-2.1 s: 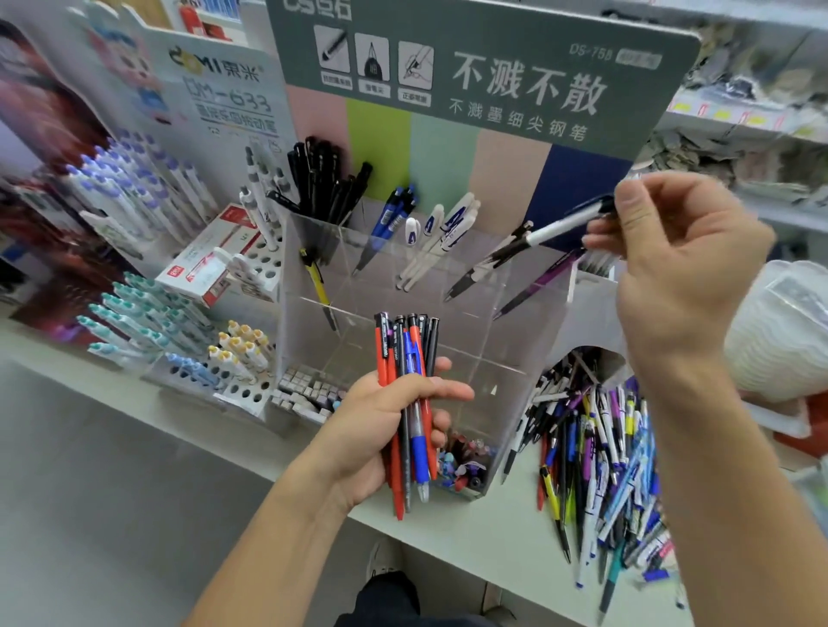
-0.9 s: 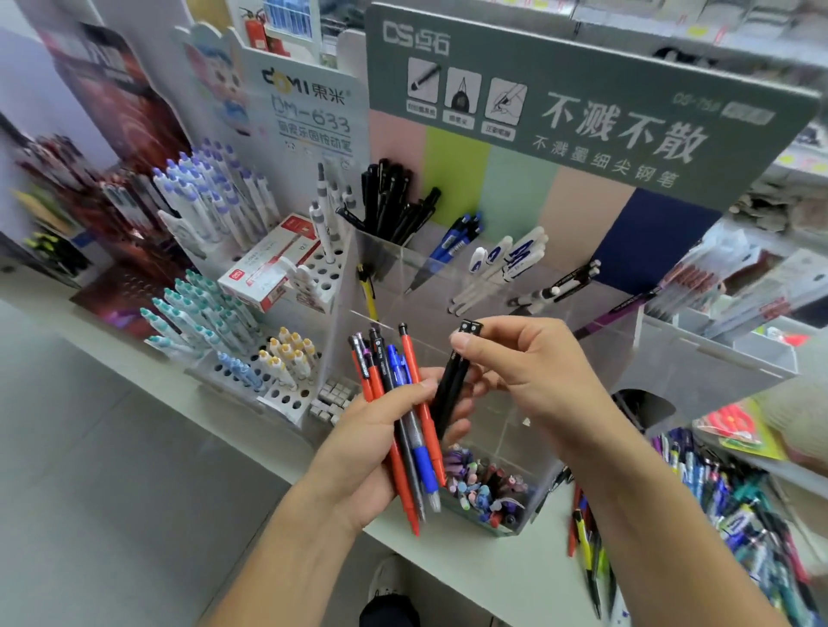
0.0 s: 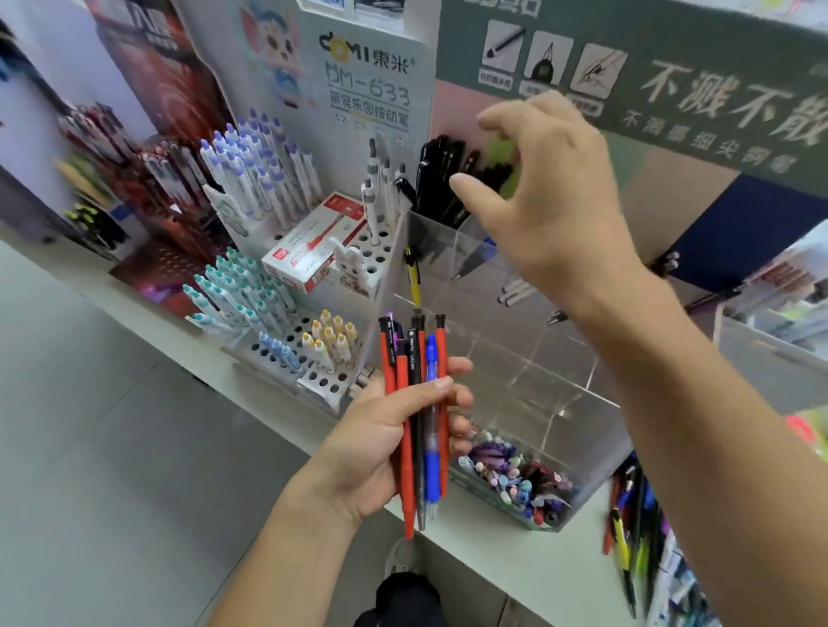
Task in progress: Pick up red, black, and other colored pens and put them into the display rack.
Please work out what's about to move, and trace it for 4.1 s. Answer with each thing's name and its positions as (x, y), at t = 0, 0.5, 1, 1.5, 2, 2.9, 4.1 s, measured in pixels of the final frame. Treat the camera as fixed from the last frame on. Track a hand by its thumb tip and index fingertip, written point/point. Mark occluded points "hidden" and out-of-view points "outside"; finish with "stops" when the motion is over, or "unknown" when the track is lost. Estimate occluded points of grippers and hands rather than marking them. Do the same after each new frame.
bunch of red, black and blue pens: (414, 407) (510, 455) (504, 456) (433, 426) (456, 435) (509, 476) (486, 445)
clear pen with blue grip: (431, 420) (523, 477) (525, 474) (489, 309) (485, 302) stops
small bunch of red pens: hidden hidden hidden hidden (466, 432) (505, 493) (515, 404)
purple pen with black grip: hidden hidden (498, 406) (471, 400) (446, 394) (516, 441) (502, 398)
left hand: (460, 386)/(476, 367) (566, 448)/(555, 442) (552, 424)/(545, 438) (452, 397)/(475, 391) (500, 414)/(501, 410) (573, 502)/(541, 476) (532, 423)/(559, 426)
right hand: (459, 174)/(483, 136) (540, 415)/(542, 403) (561, 420)/(566, 399) (511, 296)/(511, 289) (488, 379)/(492, 402) (523, 423)/(529, 435) (558, 353)/(549, 356)

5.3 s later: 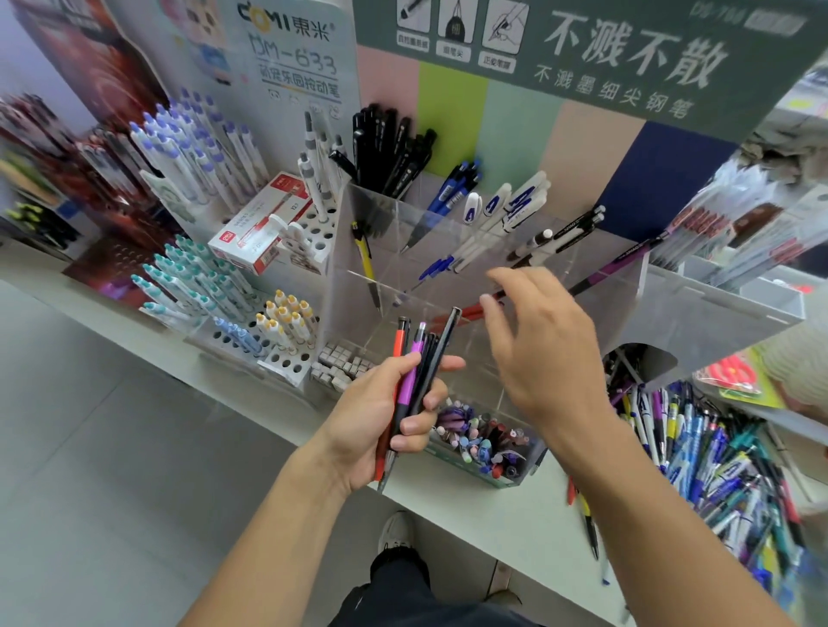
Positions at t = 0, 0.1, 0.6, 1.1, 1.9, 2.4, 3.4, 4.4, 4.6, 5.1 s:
bunch of red, black and blue pens: (408, 394) (414, 394) (358, 352) (359, 345) (377, 337) hidden hidden hidden hidden hidden
pair of black pens: (433, 366) (441, 365) (532, 214) (394, 127) (390, 155) hidden hidden hidden hidden hidden
red pen: (391, 394) (396, 394) (353, 358) (352, 349) (381, 346) (640, 328) (475, 316) (588, 341) (563, 294) hidden
purple pen with black grip: (408, 384) (412, 384) (362, 340) (378, 333) (382, 316) (486, 341) (525, 309) (432, 324) (426, 329) (486, 312)
left hand: (424, 354)/(465, 368) (431, 356)/(477, 371) (381, 322)/(394, 333) (353, 294)/(385, 311) (398, 305)/(410, 310) (510, 347)/(534, 358) (440, 337)/(442, 322) (457, 327)/(476, 340) (437, 336)/(461, 347) (495, 329)/(516, 308)
right hand: (484, 296)/(488, 276) (475, 310)/(479, 322) (557, 187)/(550, 187) (391, 103)/(395, 124) (384, 121)/(407, 91) (705, 299)/(698, 303) (587, 305)/(577, 293) (618, 330)/(586, 331) (594, 282)/(586, 270) (547, 288)/(537, 270)

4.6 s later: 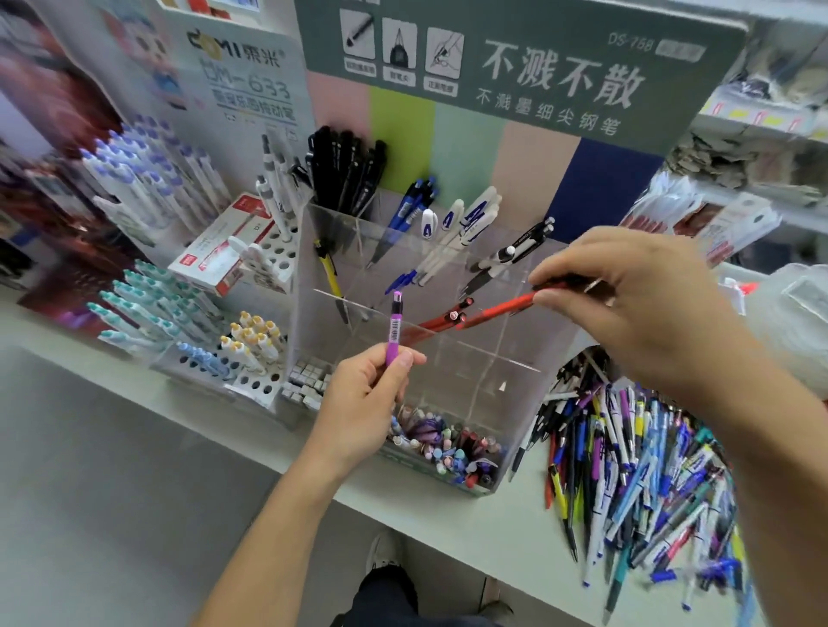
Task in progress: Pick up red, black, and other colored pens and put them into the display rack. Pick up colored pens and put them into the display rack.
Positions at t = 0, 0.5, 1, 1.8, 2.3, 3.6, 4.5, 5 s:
purple pen with black grip: (393, 343) (451, 323) (563, 274) stops
bunch of assorted colored pens: hidden hidden hidden hidden (582, 444) (567, 447) (545, 446) (545, 457)
left hand: (402, 350)/(425, 359) (455, 340)/(474, 319) (560, 354)/(564, 364) (601, 517)/(576, 521) (619, 464)/(523, 399) (611, 468)/(561, 457) (556, 472)/(534, 433) (554, 496)/(537, 474)
right hand: (542, 291)/(534, 280) (501, 299)/(491, 281) (608, 238)/(612, 220) (603, 544)/(605, 553) (598, 556)/(669, 584) (547, 475)/(551, 456) (522, 517)/(550, 529) (542, 516)/(567, 535)

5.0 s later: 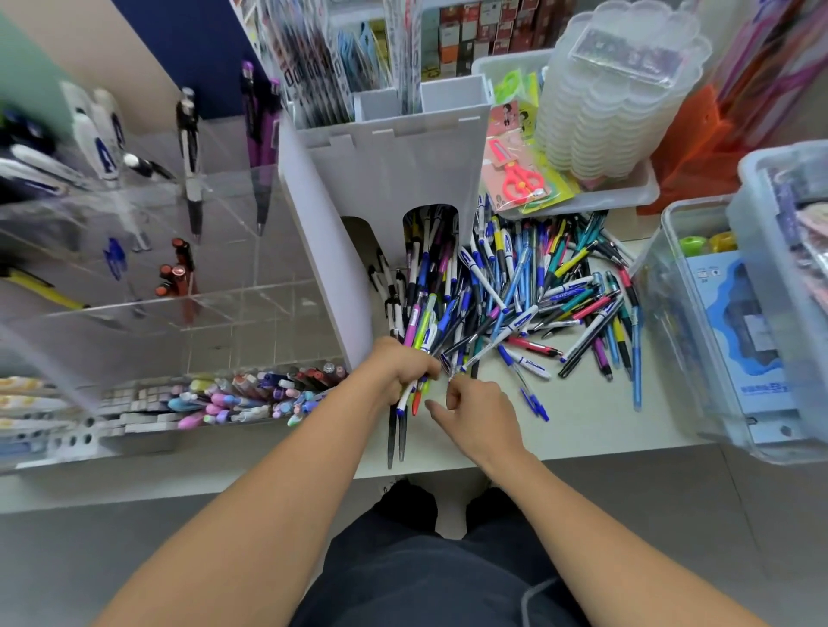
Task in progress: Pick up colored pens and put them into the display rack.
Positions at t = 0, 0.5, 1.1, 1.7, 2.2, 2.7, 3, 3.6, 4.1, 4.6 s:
bunch of assorted colored pens: (414, 346) (411, 353) (412, 372) (413, 362) (377, 363) (248, 360) (61, 314) outside (68, 325) (29, 346)
small bunch of black pens: hidden hidden hidden hidden hidden (300, 500) (251, 400) (256, 380) (227, 326) (197, 352)
white pen with black grip: hidden hidden hidden hidden hidden hidden hidden (198, 370) (141, 312) (83, 335)
clear pen with blue cap: hidden hidden hidden hidden hidden (284, 310) (41, 251) outside (69, 268) (19, 296)
white pen with blue markings: hidden hidden hidden hidden hidden (242, 402) (105, 350) (12, 349) (115, 374) (85, 389)
left hand: (434, 378)/(416, 366) (447, 386)/(419, 367) (441, 403)/(422, 368) (442, 394)/(440, 359) (409, 416)/(397, 383) (313, 399)/(315, 359) (152, 284)/(124, 278) (16, 275)/outside (145, 299)/(161, 279) (113, 333)/(158, 301)
right hand: (431, 401)/(456, 406) (447, 370)/(439, 376) (459, 336)/(468, 343) (434, 327)/(418, 339) (420, 262)/(398, 258) (323, 203)/(290, 232) (230, 364)/(232, 410) (274, 409)/(309, 430) (256, 375)/(263, 416) (193, 393)/(224, 429)

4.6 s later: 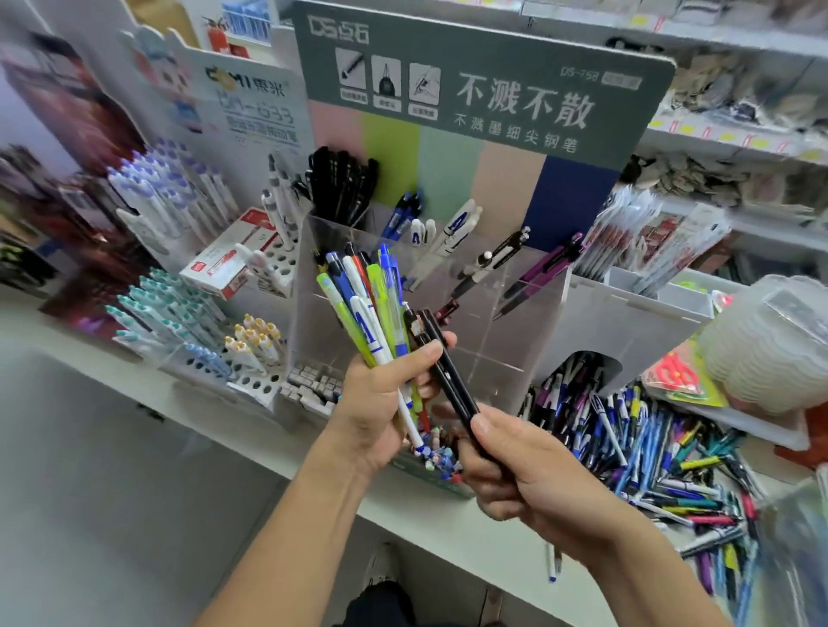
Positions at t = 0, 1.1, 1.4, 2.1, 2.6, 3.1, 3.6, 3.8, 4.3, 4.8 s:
bunch of assorted colored pens: (378, 330) (260, 294) (263, 296) (318, 300) (392, 317) (383, 323) (451, 354) (465, 361) (457, 370) (430, 354)
small bunch of black pens: (455, 385) (352, 120) (340, 160) (354, 188) stops
white pen with black grip: (422, 343) (319, 328) (320, 335) (380, 341) (581, 197) (493, 266) (481, 253) stops
lime green pen: hidden hidden hidden hidden (418, 337) (411, 338) (472, 381) (493, 385) (534, 363) (522, 352)
lime green pen: hidden hidden hidden hidden (400, 305) (394, 315) (464, 341) (481, 348) (480, 360) (478, 325)
clear pen with blue cap: (393, 300) (269, 259) (275, 266) (328, 262) (413, 286) (406, 291) (482, 324) (502, 329) (503, 356) (487, 333)
white pen with blue markings: (387, 372) (273, 328) (277, 336) (323, 341) (386, 358) (381, 371) (433, 399) (446, 406) (438, 413) (421, 398)
left hand: (441, 351)/(450, 339) (319, 299)/(316, 294) (322, 309)/(317, 301) (369, 331)/(377, 305) (448, 348)/(433, 332) (442, 351)/(431, 335) (485, 396)/(485, 377) (510, 408)/(493, 394) (493, 405)/(481, 404) (474, 392)/(460, 384)
right hand: (466, 416)/(451, 450) (330, 132)/(333, 143) (323, 151)/(332, 148) (373, 293)/(375, 288) (613, 179)/(608, 179) (507, 252)/(509, 256) (494, 321)/(495, 318) (501, 320)/(490, 321) (505, 301)/(500, 292) (507, 274)/(502, 284)

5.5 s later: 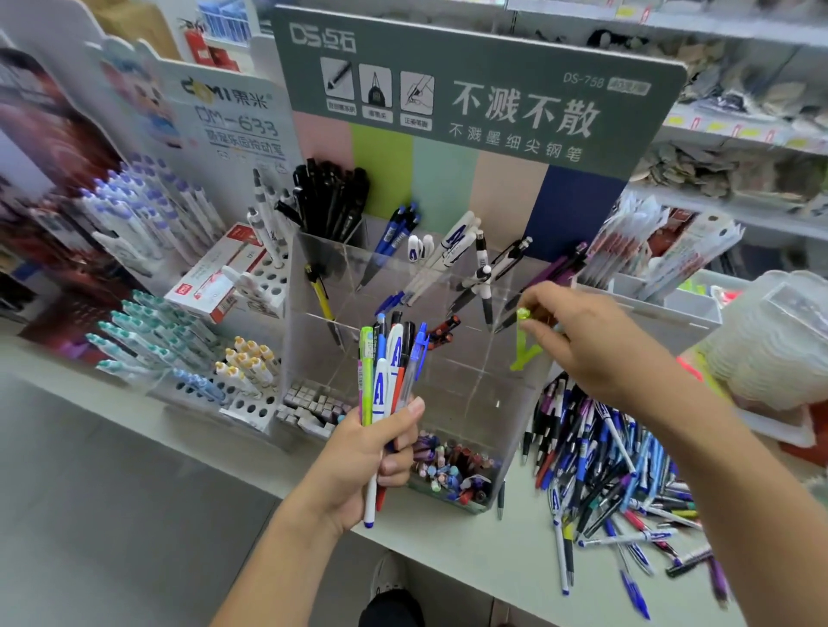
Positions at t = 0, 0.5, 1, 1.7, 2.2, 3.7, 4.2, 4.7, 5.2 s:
bunch of assorted colored pens: (384, 401) (400, 398) (316, 400) (388, 392) (382, 377) (355, 366) (381, 369) (379, 368) (367, 373)
lime green pen: (530, 354) (522, 363) (511, 374) (511, 374) (511, 374) (511, 374) (511, 374) (511, 374) hidden
lime green pen: (521, 339) hidden hidden hidden hidden (483, 371) hidden hidden hidden
clear pen with blue cap: (414, 366) (448, 371) (373, 306) (374, 309) hidden hidden hidden hidden hidden
white pen with blue markings: (375, 440) (393, 447) (311, 444) (380, 436) (413, 422) (416, 238) stops
red pen with black clip: hidden hidden hidden hidden (396, 428) (375, 403) (390, 424) (407, 423) (427, 390)
left hand: (426, 407)/(413, 411) (447, 408)/(427, 424) (350, 414)/(362, 396) (428, 414)/(411, 411) (411, 381)/(427, 403) (399, 367)/(401, 370) (429, 401)/(421, 403) (415, 379)/(423, 384) (395, 391)/(390, 415)
right hand: (521, 322)/(522, 317) (428, 350)/(448, 372) (383, 299)/(375, 284) (391, 359)/(417, 299) (423, 363)/(439, 338) (440, 237)/(412, 198) (405, 346)/(411, 361) (423, 355)/(425, 354) (449, 311)/(451, 293)

